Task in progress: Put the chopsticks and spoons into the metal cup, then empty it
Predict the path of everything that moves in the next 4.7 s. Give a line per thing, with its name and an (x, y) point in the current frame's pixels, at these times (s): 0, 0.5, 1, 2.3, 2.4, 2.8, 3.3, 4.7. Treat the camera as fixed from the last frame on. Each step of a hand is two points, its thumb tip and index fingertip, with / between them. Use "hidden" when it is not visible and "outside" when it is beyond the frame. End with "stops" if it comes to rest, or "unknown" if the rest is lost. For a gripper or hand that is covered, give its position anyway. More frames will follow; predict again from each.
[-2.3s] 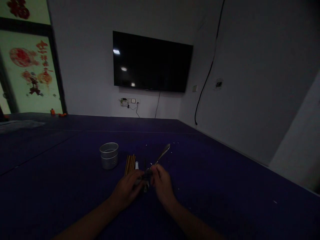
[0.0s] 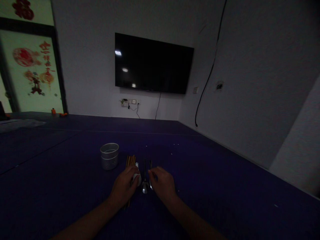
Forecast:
left hand: (139, 177)/(142, 176) (137, 175)/(141, 174) (139, 177)/(140, 181) (140, 181)/(141, 185) stops
right hand: (150, 170)/(148, 177) (149, 172)/(148, 178) (147, 176)/(148, 183) (144, 181)/(144, 186) stops

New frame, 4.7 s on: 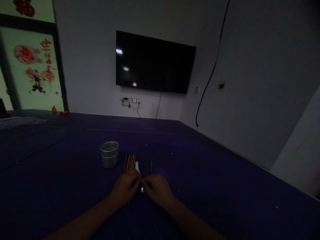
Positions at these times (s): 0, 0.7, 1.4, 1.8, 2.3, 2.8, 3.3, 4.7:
metal cup: (110, 154) (110, 154) (108, 153) (137, 165) (166, 157) (167, 159) stops
left hand: (140, 180)/(141, 184) (135, 176)/(137, 176) (111, 156)/(112, 150) (132, 177)/(136, 175) (130, 167)/(129, 168) (126, 170)/(126, 167) (126, 171)/(126, 169) (123, 174)/(120, 177)
right hand: (143, 181)/(143, 187) (146, 179)/(146, 185) (146, 177)/(146, 184) (144, 177)/(155, 155) (157, 163)/(171, 150) (158, 164)/(174, 151) (152, 171)/(151, 161) (142, 179)/(143, 188)

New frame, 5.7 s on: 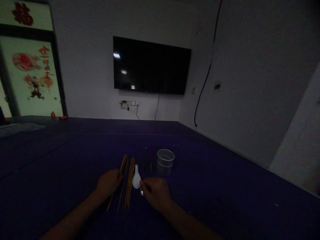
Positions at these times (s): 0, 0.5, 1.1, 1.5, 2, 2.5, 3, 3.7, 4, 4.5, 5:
pair of wooden chopsticks: (118, 181) (143, 184) (158, 189) (169, 184) (189, 152) (179, 152) stops
left hand: (121, 173)/(120, 179) (132, 183)/(134, 183) (133, 179)/(137, 177) (136, 179)/(140, 171) (133, 177)/(137, 174) (133, 176)/(135, 172) (133, 177)/(136, 172) (130, 173)/(128, 179) (128, 175)/(126, 181) (126, 177)/(125, 182) (127, 178)/(124, 182)
right hand: (142, 182)/(143, 191) (138, 191)/(137, 177) (151, 187)/(143, 188) (157, 179)/(149, 182) (184, 150)/(177, 155) (174, 153)/(171, 156) (171, 155)/(169, 154) (151, 188)/(142, 180) (140, 199)/(135, 206) (145, 198)/(137, 201) (145, 197)/(138, 199)

